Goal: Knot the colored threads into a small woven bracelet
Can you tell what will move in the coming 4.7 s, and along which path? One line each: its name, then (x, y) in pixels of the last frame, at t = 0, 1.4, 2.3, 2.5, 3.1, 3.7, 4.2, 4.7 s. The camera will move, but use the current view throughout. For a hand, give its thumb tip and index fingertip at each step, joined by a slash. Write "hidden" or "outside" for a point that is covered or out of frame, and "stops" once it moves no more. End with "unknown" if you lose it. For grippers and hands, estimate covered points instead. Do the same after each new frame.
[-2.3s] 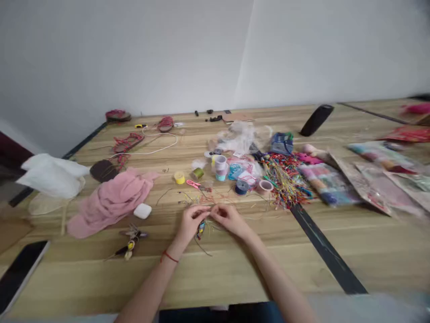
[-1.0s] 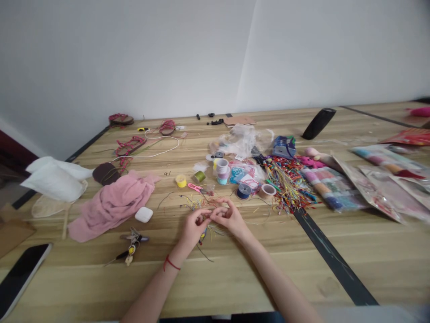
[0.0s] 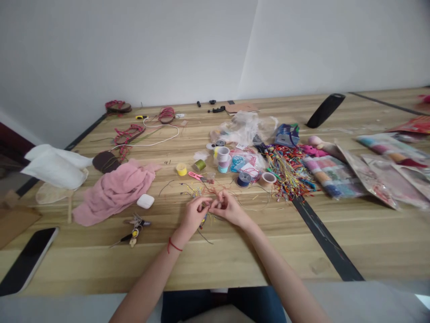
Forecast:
right hand: (210, 209)/(221, 202) (211, 203)/(216, 192) (211, 205)/(210, 199) (211, 206)/(207, 204) (210, 205)/(208, 207) (212, 213)/(212, 215) (214, 202)/(215, 205) (211, 207)/(210, 201)

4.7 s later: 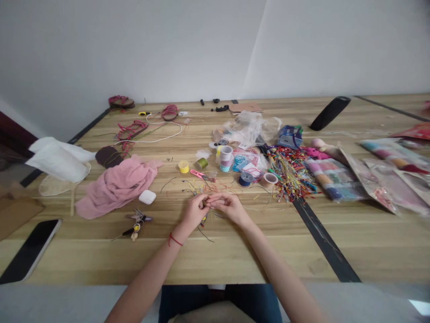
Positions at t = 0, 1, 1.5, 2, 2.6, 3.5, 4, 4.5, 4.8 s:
right hand: (212, 205)/(211, 199) (211, 205)/(215, 191) (211, 203)/(216, 190) (211, 204)/(210, 195) (211, 203)/(211, 197) (214, 199)/(217, 196) (216, 197)/(219, 198) (218, 198)/(219, 193) (213, 203)/(214, 200)

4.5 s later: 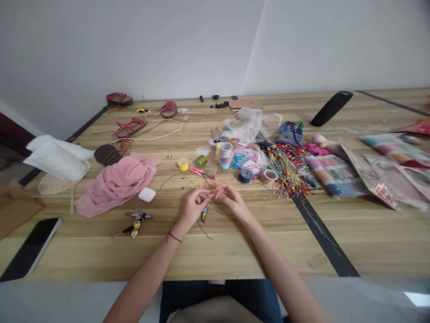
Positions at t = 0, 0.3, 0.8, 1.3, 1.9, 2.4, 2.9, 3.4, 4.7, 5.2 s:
right hand: (218, 196)/(218, 190) (213, 200)/(214, 197) (211, 202)/(210, 205) (210, 202)/(208, 203) (208, 201)/(214, 195) (209, 198)/(217, 195) (211, 201)/(224, 194) (212, 201)/(225, 193) (210, 196)/(219, 190) (210, 197)/(218, 191)

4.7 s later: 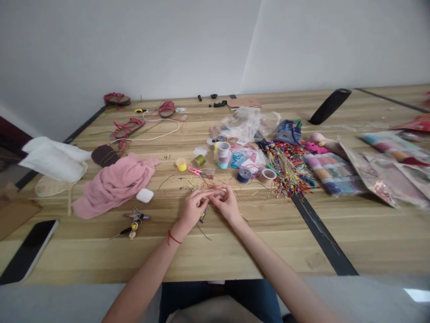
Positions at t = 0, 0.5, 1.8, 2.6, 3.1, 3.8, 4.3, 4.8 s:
right hand: (209, 196)/(218, 189) (209, 197)/(216, 190) (209, 199)/(213, 196) (210, 199)/(209, 200) (209, 199)/(206, 201) (208, 197)/(215, 193) (209, 199)/(212, 196) (211, 199)/(209, 200)

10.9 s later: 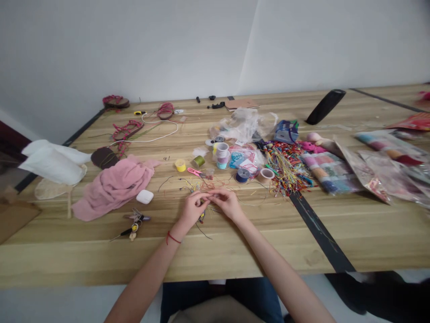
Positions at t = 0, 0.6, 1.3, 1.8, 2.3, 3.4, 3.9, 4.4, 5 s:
right hand: (208, 197)/(207, 194) (209, 197)/(207, 189) (211, 194)/(210, 192) (212, 192)/(214, 190) (212, 192)/(214, 191) (208, 199)/(214, 196) (209, 197)/(218, 193) stops

